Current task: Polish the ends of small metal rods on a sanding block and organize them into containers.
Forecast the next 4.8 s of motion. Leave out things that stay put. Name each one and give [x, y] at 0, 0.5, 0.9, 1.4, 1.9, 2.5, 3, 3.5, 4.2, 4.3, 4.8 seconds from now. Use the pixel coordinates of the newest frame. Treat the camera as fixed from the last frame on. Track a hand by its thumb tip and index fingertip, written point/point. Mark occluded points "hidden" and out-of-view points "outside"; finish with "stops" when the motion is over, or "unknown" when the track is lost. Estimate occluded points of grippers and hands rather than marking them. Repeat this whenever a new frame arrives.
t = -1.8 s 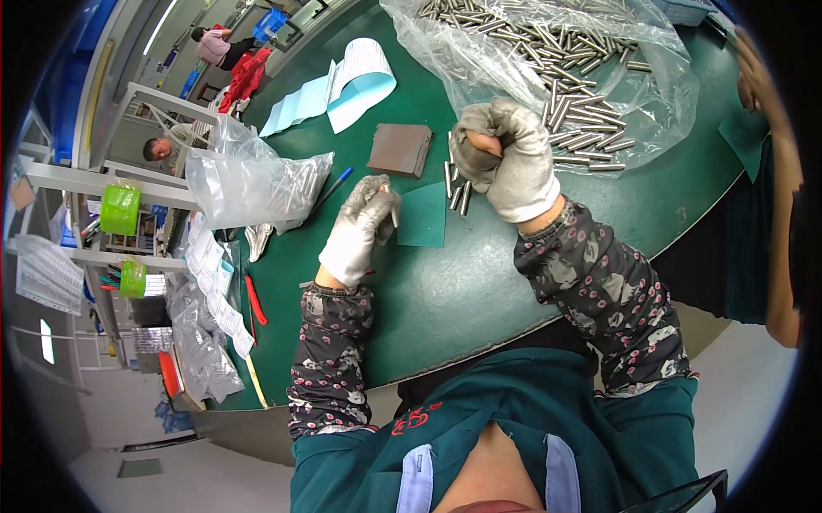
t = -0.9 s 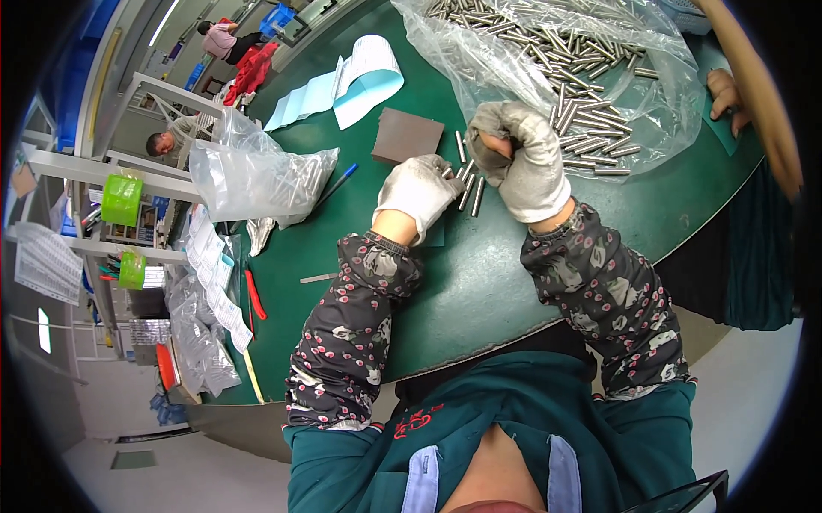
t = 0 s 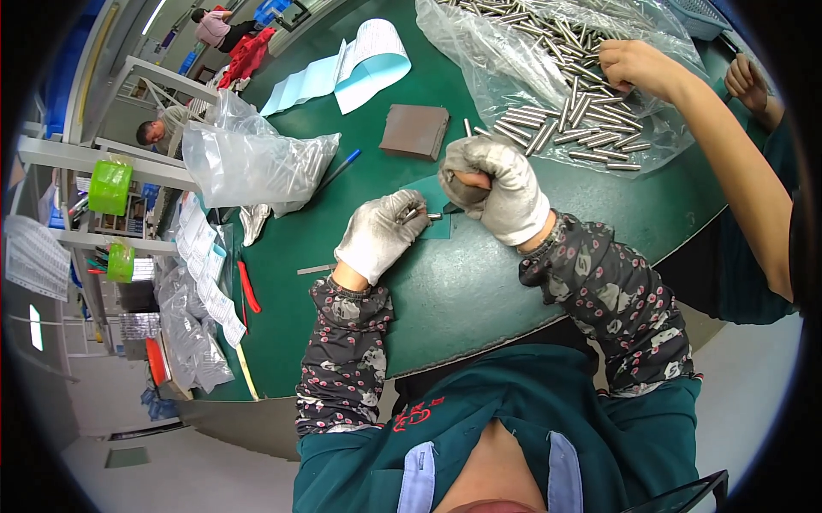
dark-bladed scraper with orange handle: [462, 194] [458, 197] [497, 149] [517, 131] [504, 146] [465, 192] [459, 196] [466, 198] [464, 197] [463, 198] [443, 201]
small steel rod: [432, 217] [431, 214] [420, 194] [445, 133] [451, 189] [429, 217] [427, 220] [434, 220] stops
left hand: [421, 221]/[418, 204] [420, 218]/[416, 203] [413, 198]/[412, 185] [439, 159]/[440, 154] [423, 188]/[431, 175] [430, 217]/[410, 218] [416, 226]/[417, 208] [421, 227]/[423, 211] stops
right hand: [468, 146]/[480, 185] [465, 147]/[480, 190] [520, 98]/[525, 145] [546, 80]/[542, 128] [525, 93]/[528, 138] [473, 141]/[487, 177] [466, 150]/[474, 184] [472, 156]/[476, 185] [475, 152]/[480, 185] [476, 153]/[481, 186] [423, 180]/[419, 203]

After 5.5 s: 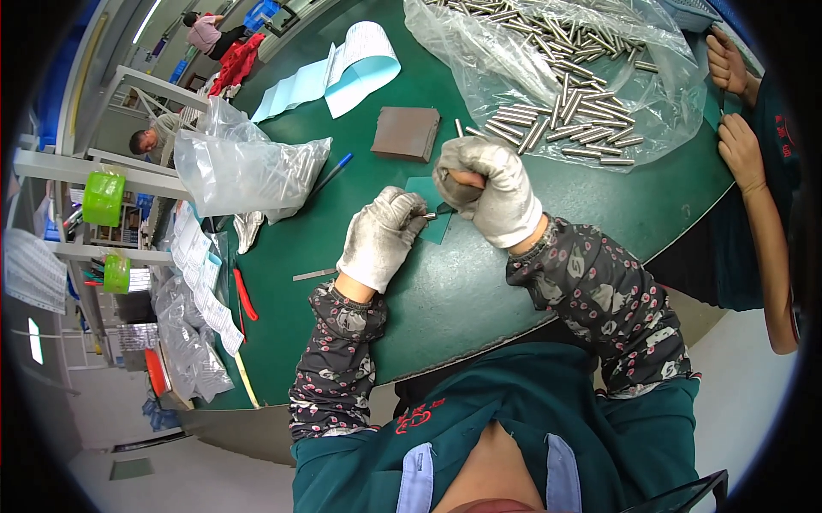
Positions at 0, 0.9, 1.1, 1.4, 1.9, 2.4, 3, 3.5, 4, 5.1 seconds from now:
dark-bladed scraper with orange handle: [456, 195] [452, 196] [450, 198] [458, 189] [457, 193] [428, 205] [462, 183] [459, 183] [454, 188] [458, 190]
right hand: [463, 145]/[477, 183] [459, 157]/[448, 180] [455, 166]/[436, 175] [470, 151]/[460, 162] [473, 150]/[471, 176] [417, 192]/[422, 208] [472, 132]/[482, 174] [472, 128]/[485, 174] [466, 136]/[476, 179] [471, 152]/[464, 174]

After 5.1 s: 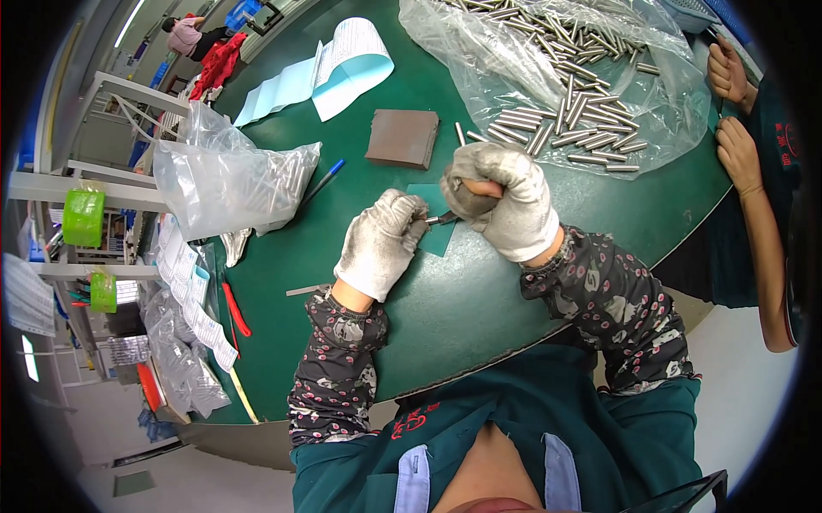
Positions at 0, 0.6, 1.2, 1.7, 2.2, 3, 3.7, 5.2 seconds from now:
small steel rod: hidden [432, 220] [429, 220] [430, 217] [430, 218] [426, 217] [428, 215] [408, 213]
right hand: [480, 163]/[470, 186] [455, 158]/[431, 182] [475, 144]/[483, 182] [473, 150]/[479, 191] [472, 154]/[473, 192] [482, 141]/[487, 181] [472, 151]/[480, 190] unknown

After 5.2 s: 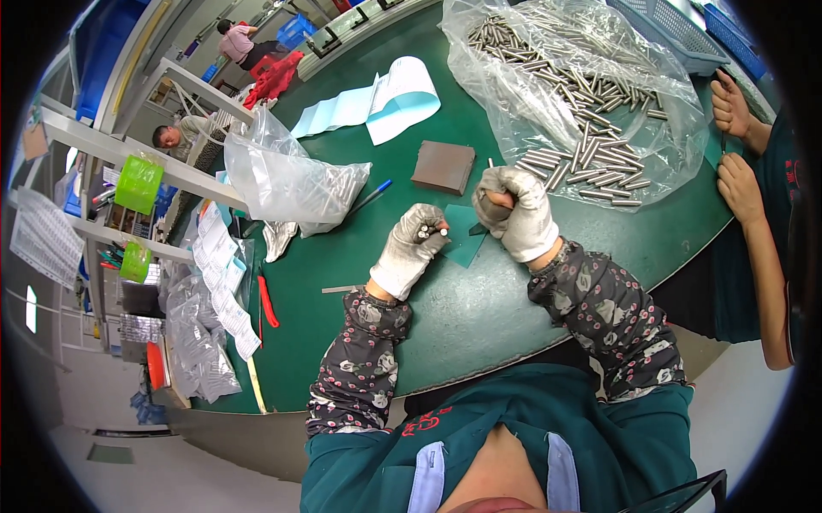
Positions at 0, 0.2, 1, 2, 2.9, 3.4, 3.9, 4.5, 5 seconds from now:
dark-bladed scraper with orange handle: hidden hidden [513, 189] [532, 173] [525, 180] [573, 153] [495, 225] [492, 227] [485, 228]
small steel rod: [424, 233] [425, 233] [391, 246] hidden hidden hidden hidden hidden hidden
small steel rod: [442, 232] [443, 232] [381, 223] hidden hidden hidden hidden hidden hidden
small steel rod: hidden hidden [503, 218] [503, 218] hidden hidden [461, 246] stops
left hand: [443, 240]/[442, 227] [444, 240]/[443, 227] [376, 193]/[387, 194] [471, 219]/[469, 202] [472, 239]/[477, 217] [507, 215]/[505, 199] [457, 250]/[455, 236] unknown

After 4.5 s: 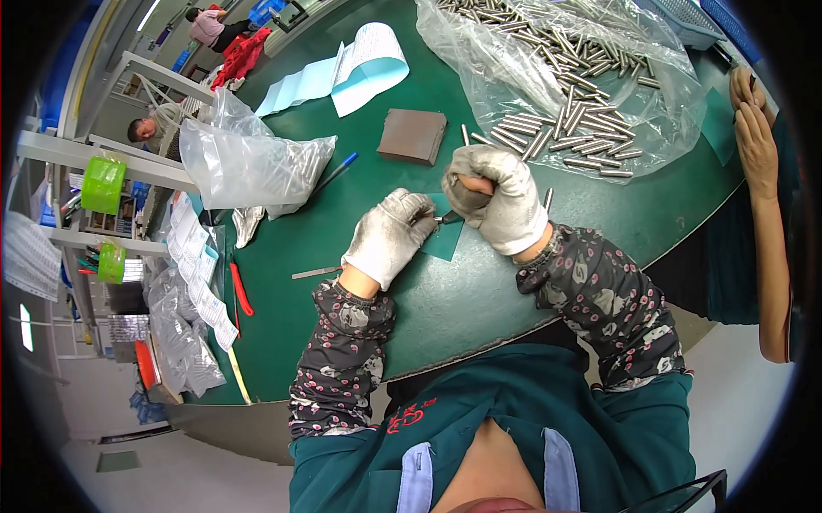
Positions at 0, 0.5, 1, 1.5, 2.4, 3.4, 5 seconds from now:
dark-bladed scraper with orange handle: [464, 201] [456, 203] [472, 190] [450, 170] [474, 186] [457, 178] [465, 196]
right hand: [477, 155]/[446, 182] [460, 160]/[437, 186] [492, 131]/[489, 167] [458, 133]/[445, 154] [506, 128]/[515, 168] [461, 140]/[458, 167] [479, 159]/[454, 174]

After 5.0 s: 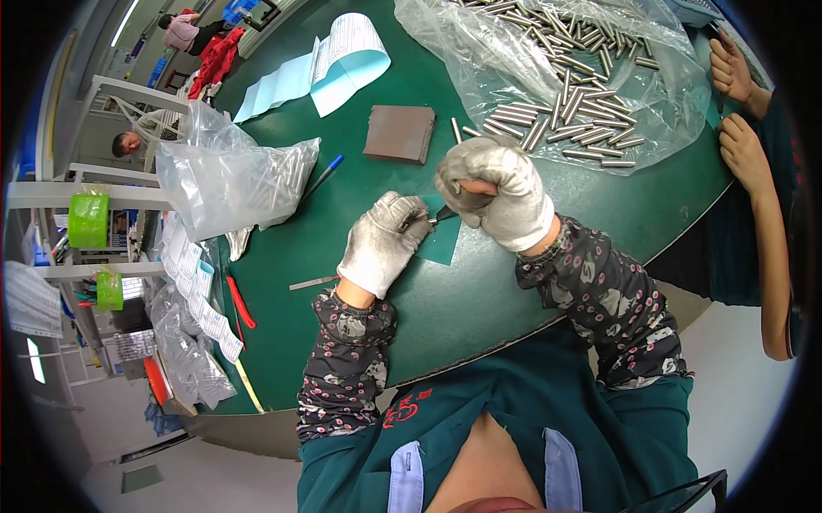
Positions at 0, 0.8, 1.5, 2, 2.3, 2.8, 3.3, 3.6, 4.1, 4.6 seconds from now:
small steel rod: [430, 222] [432, 219] [431, 221] [431, 218] [432, 218] [433, 218] [434, 218] [416, 212] [395, 209] [395, 209]
right hand: [474, 161]/[447, 176] [484, 157]/[459, 184] [494, 147]/[471, 176] [480, 153]/[463, 185] [480, 154]/[458, 181] [483, 155]/[458, 177] [465, 152]/[450, 183] [472, 144]/[468, 182] [473, 144]/[474, 185] [473, 145]/[472, 189]

